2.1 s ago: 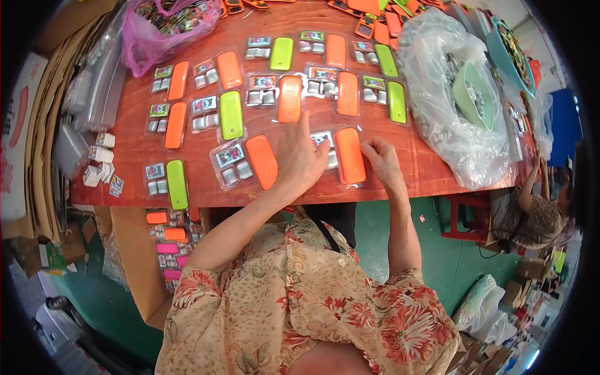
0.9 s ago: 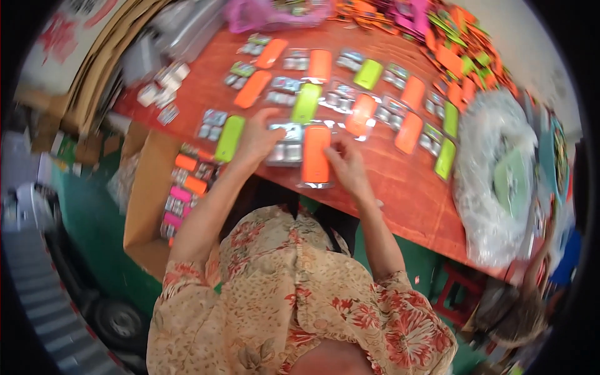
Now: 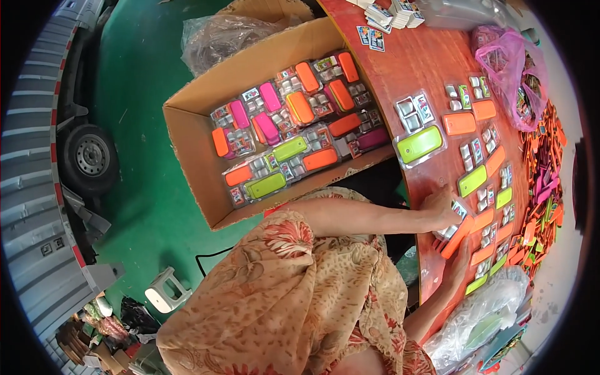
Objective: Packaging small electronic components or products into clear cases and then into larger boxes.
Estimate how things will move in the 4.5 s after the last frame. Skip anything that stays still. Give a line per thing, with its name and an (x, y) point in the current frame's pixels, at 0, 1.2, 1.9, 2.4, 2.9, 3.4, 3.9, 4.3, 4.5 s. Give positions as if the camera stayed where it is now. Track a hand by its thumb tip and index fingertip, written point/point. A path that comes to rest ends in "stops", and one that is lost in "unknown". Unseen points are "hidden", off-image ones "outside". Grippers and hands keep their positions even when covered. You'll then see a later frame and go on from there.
clear blister pack with orange toy phone: (452, 230) (441, 232) (437, 232) (434, 239) (410, 206) (284, 124) (296, 129) (269, 120) (269, 126)
left hand: (460, 220)/(452, 195) (432, 229)/(417, 212) (447, 221)/(447, 187) (442, 232)/(441, 197) (397, 193)/(395, 180) (268, 134)/(278, 126) (278, 129)/(291, 128) (264, 128)/(270, 122) (261, 130)/(263, 127)
right hand: (471, 240)/(465, 227) (460, 227)/(458, 218) (453, 252)/(458, 247) (452, 245)/(457, 236) (427, 192)/(440, 171) (278, 109)/(287, 88) (288, 116)/(285, 99) (275, 108)/(277, 89) (297, 124)/(295, 106)

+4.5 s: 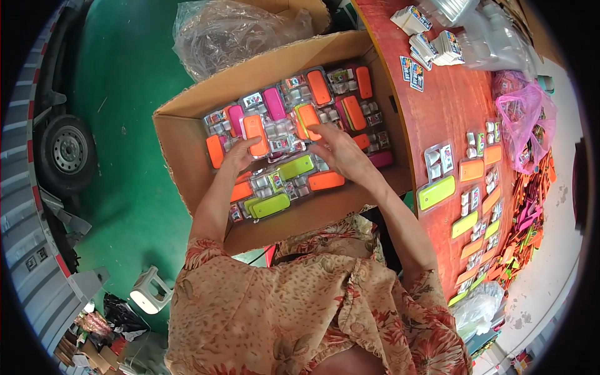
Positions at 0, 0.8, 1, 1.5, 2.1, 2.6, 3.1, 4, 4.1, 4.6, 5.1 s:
clear blister pack with orange toy phone: (269, 135) (275, 141) (269, 140) (272, 130) (261, 132) (264, 128) (288, 136) stops
clear blister pack with green toy phone: (467, 214) (467, 214) (467, 214) (466, 213) (458, 207) (456, 204) (457, 216) (436, 180) (439, 179) (469, 154) (458, 155)
clear blister pack with green toy phone: (437, 179) (437, 179) (437, 179) (437, 179) (437, 179) (437, 179) (437, 179) (424, 195) (427, 195) hidden hidden
clear blister pack with orange toy phone: (472, 158) (472, 158) (472, 158) (472, 158) (472, 158) (472, 158) (472, 158) (472, 158) (472, 158) (472, 158) (450, 169)
left hand: (260, 139)/(261, 134) (281, 145)/(268, 144) (266, 145)/(263, 142) (265, 142)/(250, 130) (267, 136)/(260, 124) (266, 136)/(260, 120) (349, 108)/(349, 94) (424, 154)/(412, 141) (428, 153)/(416, 138) (471, 134)/(465, 118) (463, 139)/(454, 135)
right hand: (313, 150)/(312, 128) (337, 194)/(336, 173) (357, 213)/(358, 193) (463, 224)/(462, 218) (457, 233)/(463, 230) (455, 223)/(462, 222) (458, 235)/(458, 235) (433, 196)/(439, 187) (437, 196)/(443, 187) (471, 177)/(474, 173) (469, 171)/(461, 165)

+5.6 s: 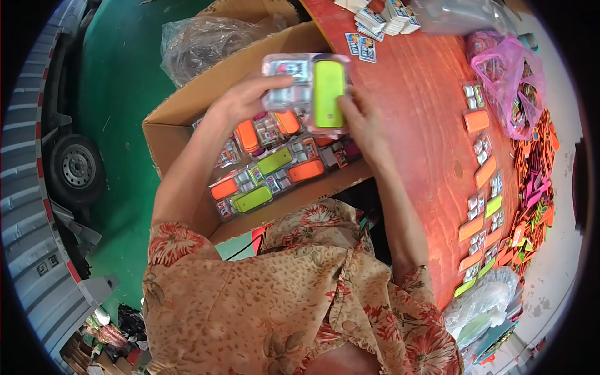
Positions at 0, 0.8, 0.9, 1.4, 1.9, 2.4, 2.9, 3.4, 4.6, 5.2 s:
clear blister pack with green toy phone: (307, 91) (228, 104) (227, 102) (236, 107) (245, 103) stops
clear blister pack with orange toy phone: (484, 162) (484, 162) (484, 162) (484, 162) (484, 162) (484, 162) (484, 162) (484, 162) (462, 195) (447, 208)
clear blister pack with green toy phone: (468, 282) hidden hidden hidden hidden hidden hidden hidden (467, 275) (456, 300)
left hand: (295, 80)/(302, 78) (224, 110)/(224, 102) (223, 109)/(224, 101) (233, 115)/(230, 107) (242, 108)/(237, 102) (246, 112)/(232, 107) (246, 122)/(221, 122) (237, 141)/(226, 136) (457, 240)/(474, 231) (458, 220)/(475, 205)
right hand: (343, 99)/(344, 89) (273, 145)/(277, 132) (276, 155)/(273, 138) (272, 167)/(271, 147) (275, 171)/(273, 150) (273, 173)/(270, 150) (275, 160)/(266, 147) (249, 175)/(244, 164) (457, 280)/(462, 278) (443, 303)/(444, 299)

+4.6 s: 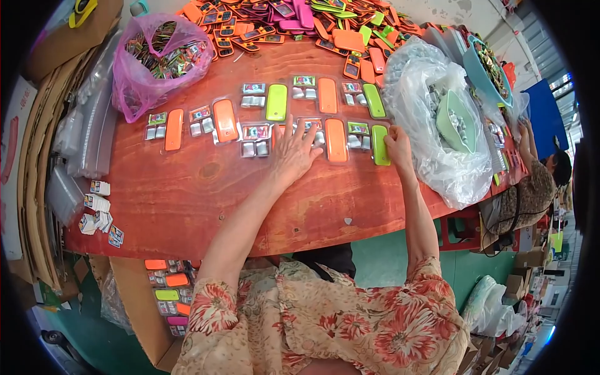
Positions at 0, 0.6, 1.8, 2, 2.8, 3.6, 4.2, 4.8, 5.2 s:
clear blister pack with orange toy phone: (267, 141) (267, 175) (301, 167) (321, 154) (338, 168) (219, 238) (165, 328) (185, 333) (185, 328)
clear blister pack with green toy phone: (370, 142) (388, 174) (337, 157) (342, 159) hidden (244, 218) (177, 301) (190, 318) (190, 316)
left hand: (321, 151)/(316, 125) (282, 162)/(265, 139) (274, 151)/(265, 151) (298, 139)/(291, 138) (329, 165)/(309, 158) (196, 245)/(205, 213) (172, 321)/(169, 311) (190, 332)/(197, 331) (186, 329)/(189, 326)
right hand: (390, 138)/(391, 129) (408, 169)/(405, 165) (359, 145)/(351, 145) (362, 144)/(354, 143) (356, 159)/(356, 145) (253, 221)/(263, 180) (182, 310)/(171, 279) (222, 287)/(215, 275) (226, 299)/(222, 296)

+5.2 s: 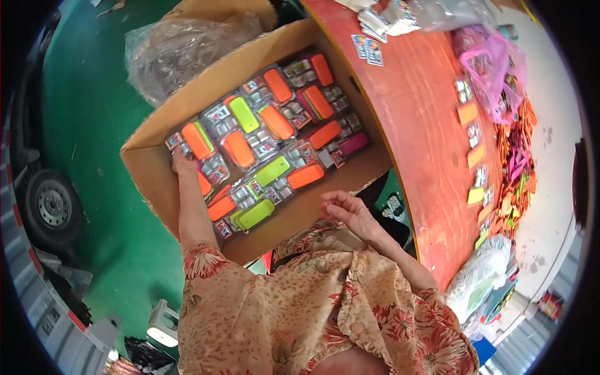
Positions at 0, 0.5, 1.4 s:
clear blister pack with orange toy phone: (188, 143) (182, 144) (253, 152)
clear blister pack with green toy phone: (478, 187) (478, 187) (461, 177)
left hand: (180, 142)/(184, 143) (183, 160)/(195, 142) (392, 81)/(392, 72)
right hand: (331, 209)/(324, 199) (343, 204)/(337, 198) (466, 195)/(468, 196)

